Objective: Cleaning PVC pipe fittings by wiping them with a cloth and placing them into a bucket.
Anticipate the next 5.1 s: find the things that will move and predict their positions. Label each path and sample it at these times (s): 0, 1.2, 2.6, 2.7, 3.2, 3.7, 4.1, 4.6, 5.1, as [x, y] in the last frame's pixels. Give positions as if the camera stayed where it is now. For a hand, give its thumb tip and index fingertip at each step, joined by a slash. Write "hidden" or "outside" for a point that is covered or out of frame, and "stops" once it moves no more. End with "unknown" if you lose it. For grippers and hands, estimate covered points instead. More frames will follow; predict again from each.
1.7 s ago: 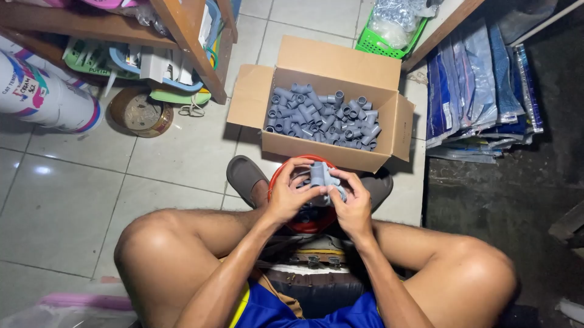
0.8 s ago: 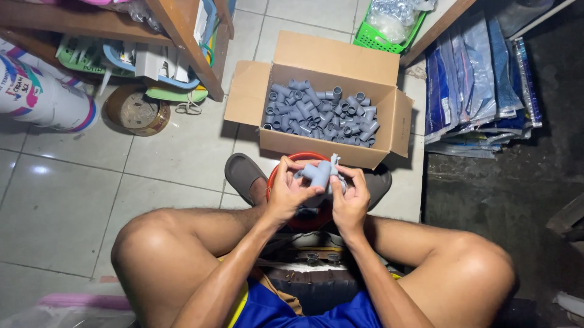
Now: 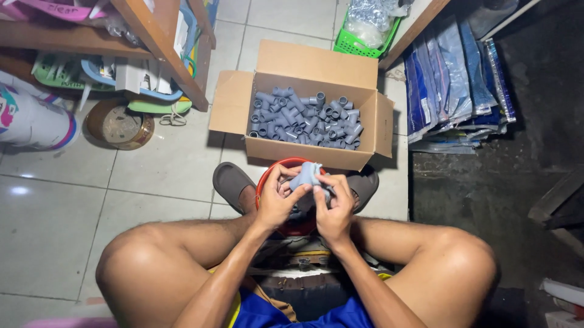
gray PVC tee fitting: [305, 177] [307, 185] [308, 173] [307, 172] [316, 191] [304, 173] [296, 174] [299, 178] [297, 185]
light gray cloth: [319, 180] [316, 176] [328, 182] [328, 181] [317, 175] [331, 188] [323, 187] [320, 191] [321, 194]
left hand: [310, 187]/[297, 175] [318, 198]/[307, 165] [315, 192]/[302, 170] [313, 191]/[300, 169] [315, 202]/[311, 183] [309, 185]/[298, 164] [306, 185]/[285, 151] [306, 190]/[298, 161] [307, 200]/[296, 172]
right hand: [315, 186]/[314, 178] [318, 182]/[314, 175] [314, 188]/[317, 172] [314, 188]/[316, 173] [323, 182]/[320, 174] [339, 178]/[340, 164] [321, 187]/[322, 171] [316, 191]/[317, 182] [306, 196]/[307, 190]

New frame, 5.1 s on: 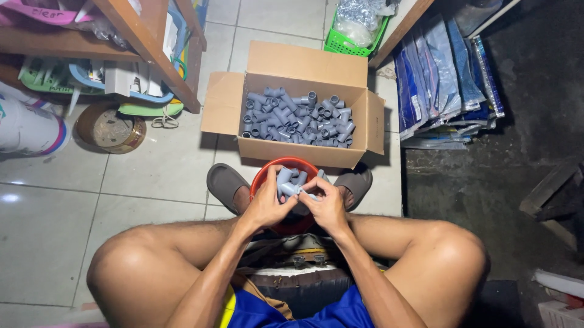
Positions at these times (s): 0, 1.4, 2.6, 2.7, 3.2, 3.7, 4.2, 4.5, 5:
gray PVC tee fitting: [287, 184] [279, 178] [288, 178] [289, 178] [293, 180] [297, 172] [293, 184] [293, 175] [298, 181]
left hand: [297, 199]/[285, 170] [285, 186]/[277, 163] [292, 188]/[284, 167] [293, 189]/[283, 169] [293, 188]/[286, 176] [288, 179]/[293, 172] [280, 192]/[291, 169] [276, 170]/[286, 180] [290, 193]/[291, 176]
right hand: [296, 195]/[297, 189] [291, 196]/[292, 185] [302, 192]/[304, 183] [302, 192]/[304, 187] [302, 192]/[316, 180] [306, 187]/[319, 175] [303, 191]/[316, 173] [307, 184]/[319, 174] [308, 191]/[317, 173]

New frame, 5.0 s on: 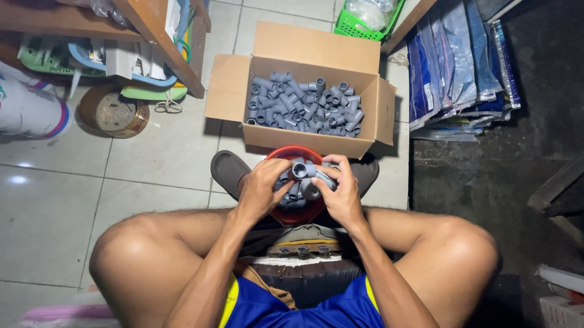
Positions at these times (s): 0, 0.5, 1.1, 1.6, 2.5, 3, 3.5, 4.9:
light gray cloth: [318, 182] [321, 177] [320, 178] [317, 180] [311, 169] [306, 164] [309, 167] [312, 171]
left hand: [294, 182]/[296, 165] [295, 170]/[297, 164] [286, 171]/[291, 163] [295, 182]/[297, 149] [307, 181]/[295, 171] [311, 186]/[297, 147] [305, 185]/[298, 147] [307, 179]/[300, 164]
right hand: [313, 181]/[323, 162] [315, 175]/[325, 159] [313, 175]/[323, 157] [312, 177]/[319, 155] [306, 172]/[307, 168] [307, 173]/[301, 163] [313, 173]/[307, 164] [309, 177]/[304, 158]

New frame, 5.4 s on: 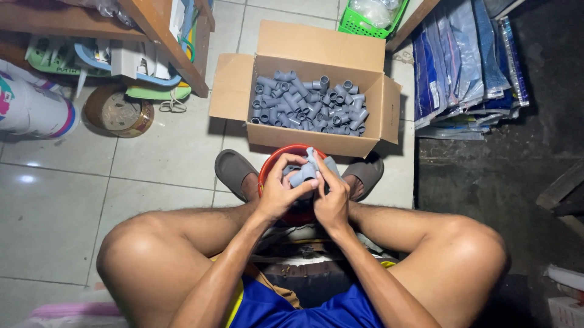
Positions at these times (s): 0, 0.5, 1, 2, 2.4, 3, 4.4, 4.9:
gray PVC tee fitting: [305, 174] [303, 161] [292, 158] [314, 166] [307, 160] [298, 157] hidden hidden
light gray cloth: [321, 165] [327, 171] [327, 174] [330, 173] [331, 172] [315, 169] [397, 188] [380, 180]
left hand: [318, 184]/[306, 160] [301, 161]/[300, 136] [301, 164]/[285, 139] [321, 178]/[313, 152] [312, 170]/[300, 150] [302, 162]/[291, 146] [314, 137]/[307, 126] [317, 138]/[323, 130]
right hand: [318, 172]/[311, 152] [311, 179]/[309, 158] [298, 194]/[298, 173] [328, 168]/[329, 165] [308, 184]/[310, 183] [312, 176]/[319, 170] [416, 185]/[411, 167] [395, 182]/[388, 163]

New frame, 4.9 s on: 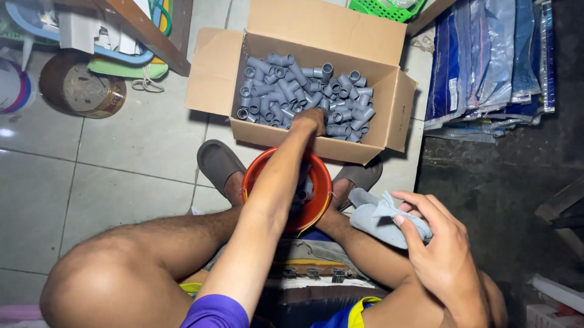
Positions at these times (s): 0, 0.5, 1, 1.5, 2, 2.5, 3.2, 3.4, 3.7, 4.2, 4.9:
light gray cloth: [383, 219] [366, 217] [371, 220] [296, 240] [299, 193] [291, 185] [309, 198] [310, 209] [315, 206] [303, 191] [295, 206]
gray PVC tee fitting: hidden hidden [324, 153] [294, 202] [285, 190] [284, 187] [288, 195] [292, 194] [298, 207] [290, 188] [281, 180]
left hand: [314, 134]/[321, 123] [312, 123]/[320, 114] [310, 158]/[321, 135] [297, 250]/[292, 176] [296, 213]/[285, 163] [298, 208]/[290, 158] [301, 219]/[290, 172] [300, 221]/[293, 175] [300, 232]/[298, 189] [300, 211]/[283, 168] [289, 198]/[268, 169]
right hand: [401, 224]/[396, 198] [383, 223]/[375, 197] [375, 221]/[366, 203] [307, 259]/[293, 248] [304, 200]/[296, 193] [301, 199]/[287, 189] [304, 196]/[300, 187] [307, 200]/[302, 191] [308, 195]/[290, 188] [306, 199]/[301, 187] [297, 211]/[291, 201]

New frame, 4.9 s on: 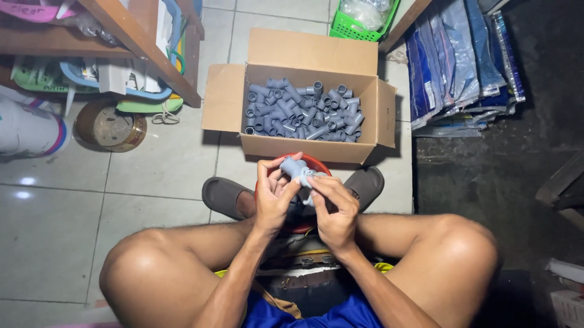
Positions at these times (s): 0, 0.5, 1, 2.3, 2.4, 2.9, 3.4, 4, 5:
light gray cloth: [308, 183] [317, 173] [310, 183] [317, 163] [312, 166] [307, 186] [313, 173] [317, 173] [310, 169]
gray PVC tee fitting: [295, 169] [303, 177] [296, 169] [308, 179] [303, 176] [296, 166] [299, 168] [298, 167] [293, 167]
left hand: [302, 181]/[283, 161] [319, 192]/[291, 168] [307, 181]/[285, 160] [323, 194]/[308, 160] [319, 188]/[303, 157] [308, 182]/[291, 149] [315, 190]/[293, 148] [307, 181]/[286, 154] [306, 188]/[283, 145]
right hand: [309, 187]/[305, 178] [318, 176]/[315, 168] [310, 187]/[310, 181] [320, 172]/[318, 164] [316, 176]/[313, 168] [309, 189]/[308, 181] [313, 178]/[313, 169] [310, 185]/[317, 182] [306, 182]/[305, 174]

